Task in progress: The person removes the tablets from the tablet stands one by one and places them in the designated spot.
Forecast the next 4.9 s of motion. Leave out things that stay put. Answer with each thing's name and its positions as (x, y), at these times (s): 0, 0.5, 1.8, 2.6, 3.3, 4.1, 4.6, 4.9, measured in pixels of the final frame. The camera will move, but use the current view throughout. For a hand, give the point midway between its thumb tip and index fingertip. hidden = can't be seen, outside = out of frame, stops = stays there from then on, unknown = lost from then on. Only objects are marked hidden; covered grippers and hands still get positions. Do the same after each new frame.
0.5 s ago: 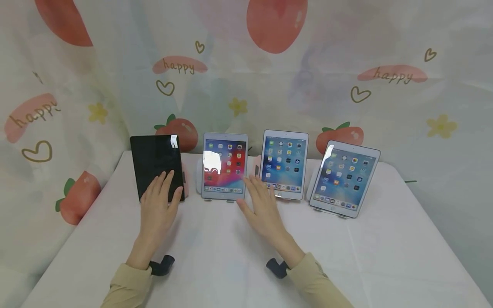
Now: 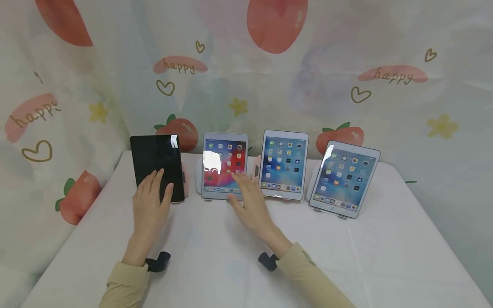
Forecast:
left hand: (176, 178) (165, 176) (142, 167) (139, 159) (140, 154) stops

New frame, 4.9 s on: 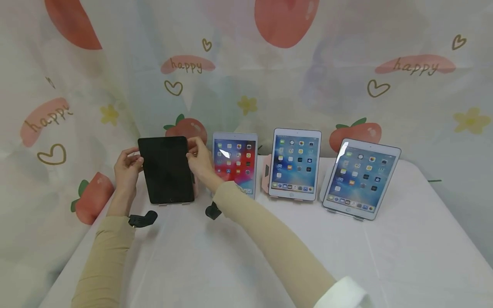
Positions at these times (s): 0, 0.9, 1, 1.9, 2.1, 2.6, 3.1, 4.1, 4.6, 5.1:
black tablet: (166, 170) (164, 170) (163, 171) (161, 177) (160, 179) (160, 189) (160, 202) (161, 220) (162, 227) (162, 233)
left hand: (151, 152) (146, 154) (146, 154) (142, 159) (141, 161) (142, 168) (142, 179) (147, 194) (149, 200) (152, 207)
right hand: (197, 147) (193, 148) (193, 148) (192, 155) (192, 157) (194, 165) (194, 176) (197, 193) (196, 199) (198, 204)

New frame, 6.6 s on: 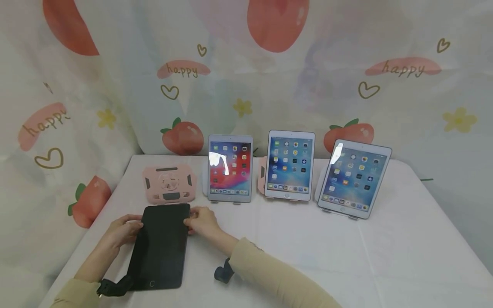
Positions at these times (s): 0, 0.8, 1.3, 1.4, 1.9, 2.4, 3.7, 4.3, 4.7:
left hand: (152, 220) (153, 221) (154, 219) (153, 220) (152, 219) (156, 215) (183, 196) (199, 185) (206, 178)
right hand: (196, 215) (198, 216) (199, 217) (200, 217) (200, 218) (199, 218) (220, 206) (231, 193) (239, 182)

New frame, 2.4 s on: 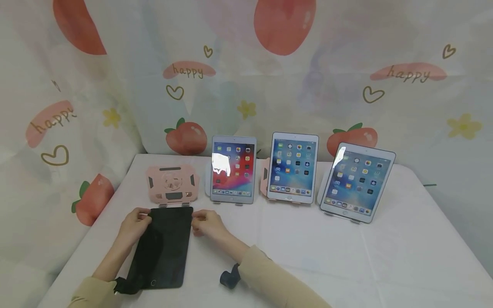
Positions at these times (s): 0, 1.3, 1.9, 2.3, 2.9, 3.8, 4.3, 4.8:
left hand: (159, 214) (186, 195) (202, 185) (209, 179) (215, 168) (216, 147) (219, 143) (221, 143)
right hand: (201, 218) (222, 207) (234, 194) (242, 183) (254, 167) (268, 147) stops

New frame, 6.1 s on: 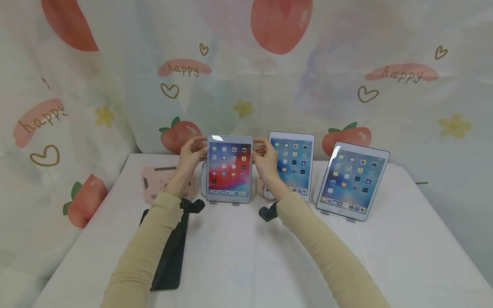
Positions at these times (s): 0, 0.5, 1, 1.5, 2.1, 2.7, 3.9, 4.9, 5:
white tablet with red wallpaper: (230, 169) (228, 168) (226, 169) (226, 176) (226, 190) (225, 206) (224, 224) (221, 233) (220, 234)
left hand: (216, 143) (214, 142) (212, 143) (210, 150) (208, 163) (207, 177) (206, 191) (206, 197) (206, 197)
right hand: (262, 146) (261, 145) (260, 146) (260, 153) (262, 164) (262, 178) (261, 195) (257, 201) (256, 202)

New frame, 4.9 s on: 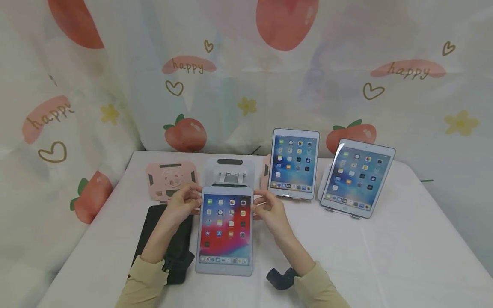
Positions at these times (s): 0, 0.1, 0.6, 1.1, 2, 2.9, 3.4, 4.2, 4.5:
white tablet with red wallpaper: (226, 230) (225, 231) (224, 235) (225, 236) (224, 240) stops
left hand: (211, 194) (210, 194) (211, 198) (212, 201) (213, 207) (213, 206) (224, 202) (252, 184) (262, 177)
right hand: (261, 199) (261, 200) (259, 203) (258, 206) (257, 211) (255, 210) (266, 202) (308, 177) (312, 170)

